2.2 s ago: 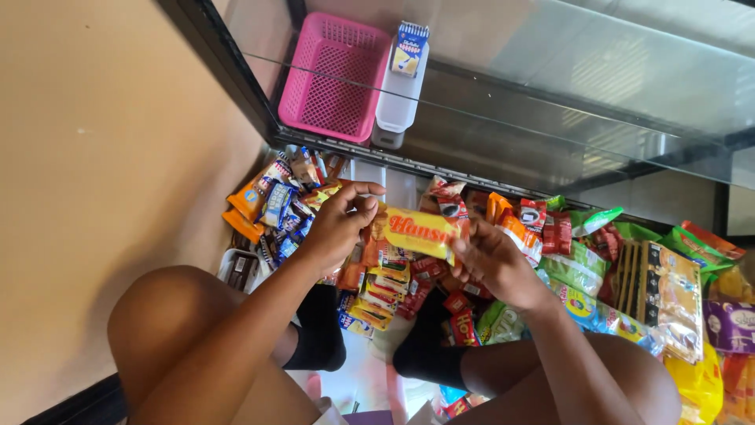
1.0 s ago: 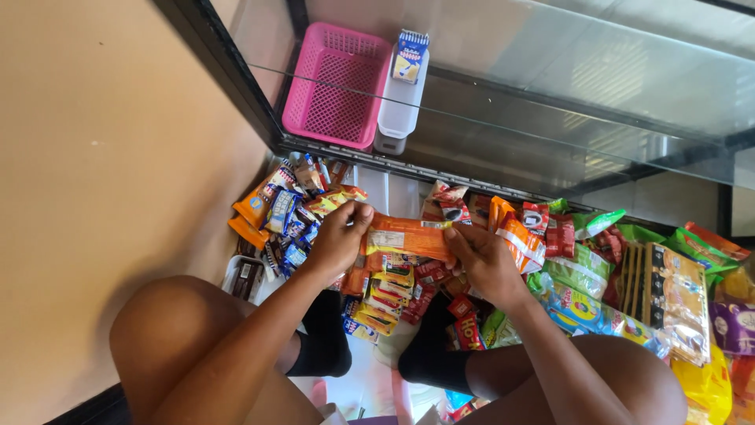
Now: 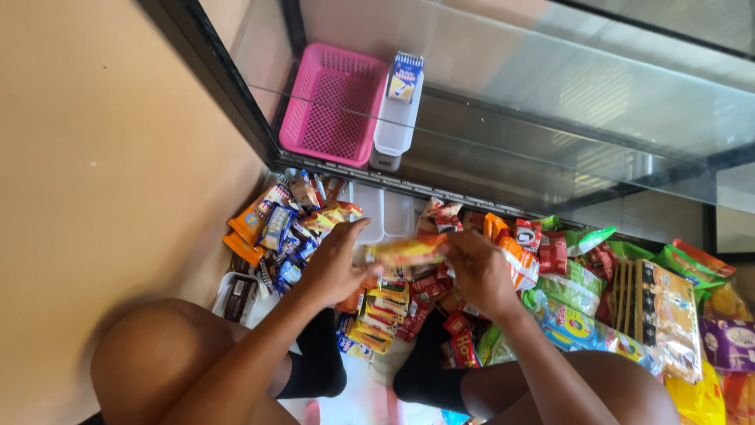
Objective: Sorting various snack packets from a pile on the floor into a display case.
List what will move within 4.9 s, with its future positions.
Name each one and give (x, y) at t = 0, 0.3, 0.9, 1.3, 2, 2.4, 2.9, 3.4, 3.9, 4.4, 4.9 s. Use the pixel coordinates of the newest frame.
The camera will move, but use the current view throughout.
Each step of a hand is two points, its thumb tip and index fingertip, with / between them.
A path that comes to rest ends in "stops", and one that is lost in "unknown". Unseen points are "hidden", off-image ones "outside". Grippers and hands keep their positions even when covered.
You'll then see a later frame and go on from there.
yellow-orange Hansel biscuit packet: (407, 250) (413, 262) (409, 202) (404, 134) (378, 78) (377, 65) (377, 58) (377, 56) (369, 69) stops
left hand: (382, 260)/(371, 232) (404, 283)/(396, 264) (407, 226)/(393, 214) (397, 157)/(389, 143) (378, 98)/(370, 87) (374, 85)/(369, 76) (377, 76)/(370, 73) (371, 92)/(376, 85) (371, 99)/(364, 90) (385, 190)/(379, 191) (378, 277)/(372, 273)
right hand: (441, 245)/(443, 238) (436, 244)/(435, 231) (415, 216)/(421, 210) (409, 153)/(412, 145) (380, 90)/(390, 78) (380, 74)/(387, 69) (385, 68)/(389, 51) (382, 69)/(390, 53) (388, 106)/(389, 97) (401, 202)/(396, 195) (382, 282)/(388, 278)

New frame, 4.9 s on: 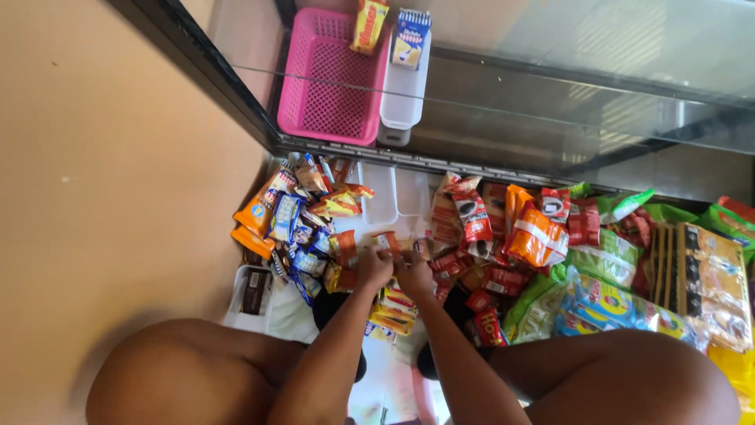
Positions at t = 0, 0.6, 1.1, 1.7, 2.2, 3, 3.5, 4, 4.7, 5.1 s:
yellow-orange Hansel biscuit packet: (394, 247) (432, 248) (438, 251) (439, 245) (444, 241) (422, 258) (432, 257) (421, 253) (400, 204) (364, 72)
left hand: (390, 251)/(383, 247) (413, 236)/(397, 237) (395, 245)/(389, 252) (393, 219)/(395, 233) (402, 243)/(397, 222) (374, 217)/(374, 226) (382, 224)/(383, 224) (395, 252)/(389, 243) (403, 231)/(395, 216) (369, 119)/(361, 108)
right hand: (394, 257)/(401, 251) (450, 260)/(451, 244) (485, 231)/(474, 236) (482, 217)/(470, 228) (479, 223)/(476, 215) (466, 233)/(462, 242) (480, 224)/(475, 222) (451, 243)/(455, 226) (418, 187)/(420, 178) (369, 115)/(376, 105)

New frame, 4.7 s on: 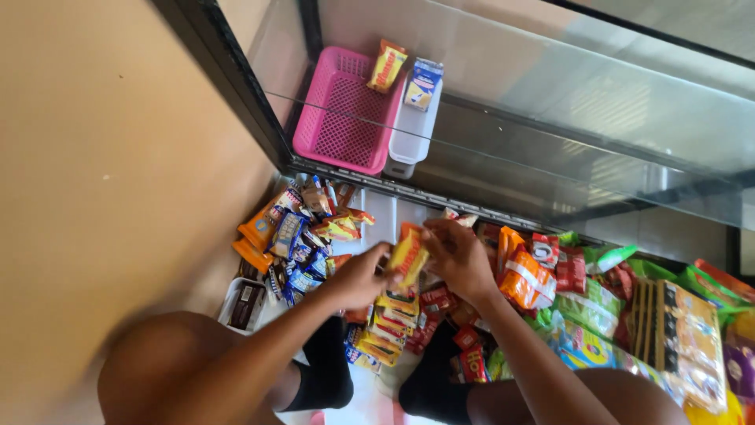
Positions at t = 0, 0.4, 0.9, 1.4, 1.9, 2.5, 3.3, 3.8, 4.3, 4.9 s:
yellow-orange Hansel biscuit packet: (408, 256) (386, 95) (379, 38) (382, 19) (379, 22) (376, 41) (394, 97) stops
yellow Rebisco cracker packet: (398, 303) (398, 303) (398, 303) (398, 303) (398, 303) (398, 303) (398, 303) (384, 292) (384, 277) (444, 246)
beige cracker packet with striped ends: hidden (400, 279) (400, 279) (400, 279) (400, 279) (400, 279) (400, 279) (385, 273) (392, 285) (418, 331)
left hand: (405, 277)/(398, 262) (382, 170)/(376, 159) (383, 113)/(377, 103) (368, 78)/(377, 78) (389, 97)/(382, 92) (376, 101)/(370, 91) (376, 275)/(371, 268) (374, 292)/(362, 267) (377, 265)/(370, 259) (414, 219)/(408, 208)
right hand: (423, 238)/(425, 229) (383, 167)/(390, 158) (387, 106)/(393, 98) (390, 84)/(398, 76) (386, 91)/(402, 80) (399, 91)/(404, 76) (402, 282)/(401, 280) (390, 300)/(407, 293) (394, 291)/(395, 288) (475, 266)/(476, 264)

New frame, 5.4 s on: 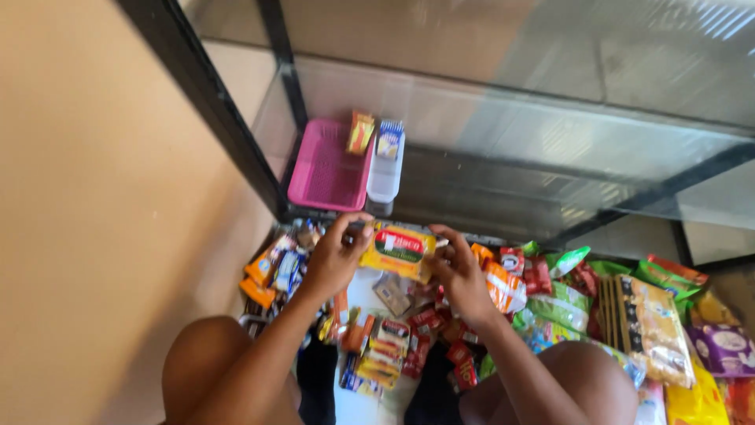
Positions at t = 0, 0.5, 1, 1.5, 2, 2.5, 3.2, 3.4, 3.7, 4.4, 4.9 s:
yellow Rebisco cracker packet: (399, 249) (393, 251) (379, 260) (406, 251) (392, 255) (388, 240) (398, 260) (413, 248) (416, 246) (410, 249) (391, 267)
left hand: (372, 233)/(372, 221) (371, 240)/(366, 229) (354, 229)/(356, 230) (380, 240)/(382, 221) (386, 228)/(383, 210) (376, 219)/(383, 221) (389, 238)/(393, 240) (406, 267)/(402, 251) (399, 269)/(395, 264) (393, 267)/(392, 258) (385, 283)/(371, 276)
right hand: (431, 258)/(431, 234) (428, 255)/(407, 268) (401, 278)/(392, 290) (434, 252)/(409, 256) (418, 263)/(408, 257) (407, 263)/(400, 249) (403, 271)/(407, 258) (428, 250)/(427, 250) (448, 238)/(441, 238) (447, 234)/(432, 238) (398, 277)/(405, 274)

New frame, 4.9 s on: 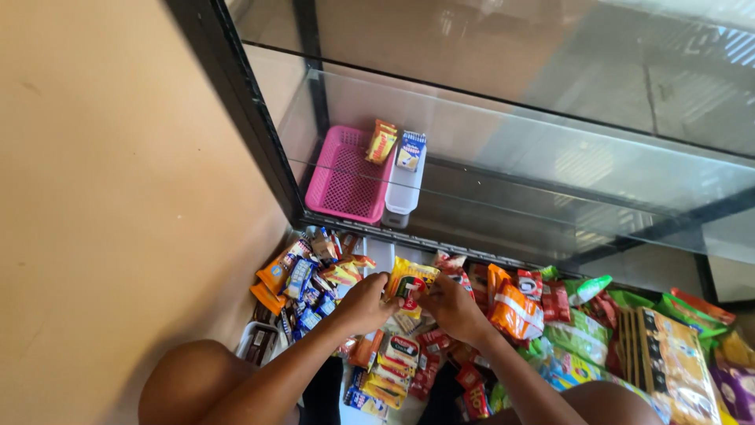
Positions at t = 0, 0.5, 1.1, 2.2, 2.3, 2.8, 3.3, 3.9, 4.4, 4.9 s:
yellow Rebisco cracker packet: (410, 286) (385, 233) (364, 170) (360, 137) (357, 139) (359, 130) (357, 129) (350, 142) stops
yellow-orange Hansel biscuit packet: (352, 266) (352, 266) (352, 266) (352, 266) (352, 266) (352, 266) (352, 266) (352, 266) (377, 265) (411, 264)
left hand: (403, 302)/(389, 293) (374, 244)/(366, 234) (363, 183)/(356, 172) (362, 138)/(351, 134) (362, 137)/(352, 134) (362, 138)/(343, 124) (364, 133)/(338, 119) (376, 198)/(371, 190) (356, 278)/(358, 263) (399, 259)/(391, 257)
right hand: (417, 296)/(424, 293) (388, 240)/(399, 233) (370, 176)/(371, 170) (357, 141)/(367, 131) (361, 143)/(368, 136) (367, 141)/(372, 131) (365, 146)/(367, 137) (388, 219)/(382, 210) (368, 269)/(365, 265) (439, 265)/(435, 261)

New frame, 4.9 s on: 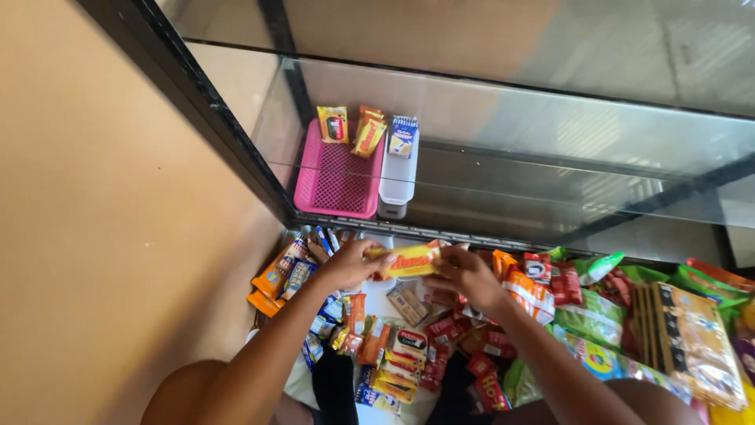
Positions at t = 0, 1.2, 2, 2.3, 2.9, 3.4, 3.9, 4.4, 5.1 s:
yellow-orange Hansel biscuit packet: (408, 261) (412, 238) (407, 241) (393, 270) (402, 267) (401, 256) (394, 264) (388, 281) (409, 261)
left hand: (394, 257)/(386, 254) (379, 227)/(380, 234) (383, 238)/(384, 242) (373, 233)/(377, 230) (403, 259)/(403, 240) (399, 252)/(394, 246) (399, 250)/(388, 240) (388, 251)/(384, 241) (391, 248)/(388, 233)
right hand: (439, 260)/(434, 255) (456, 255)/(450, 260) (461, 252)/(450, 271) (425, 326)/(419, 326) (404, 331)/(395, 324) (401, 316)/(413, 269) (413, 295)/(406, 283) (411, 307)/(405, 293) (410, 298)/(412, 286)

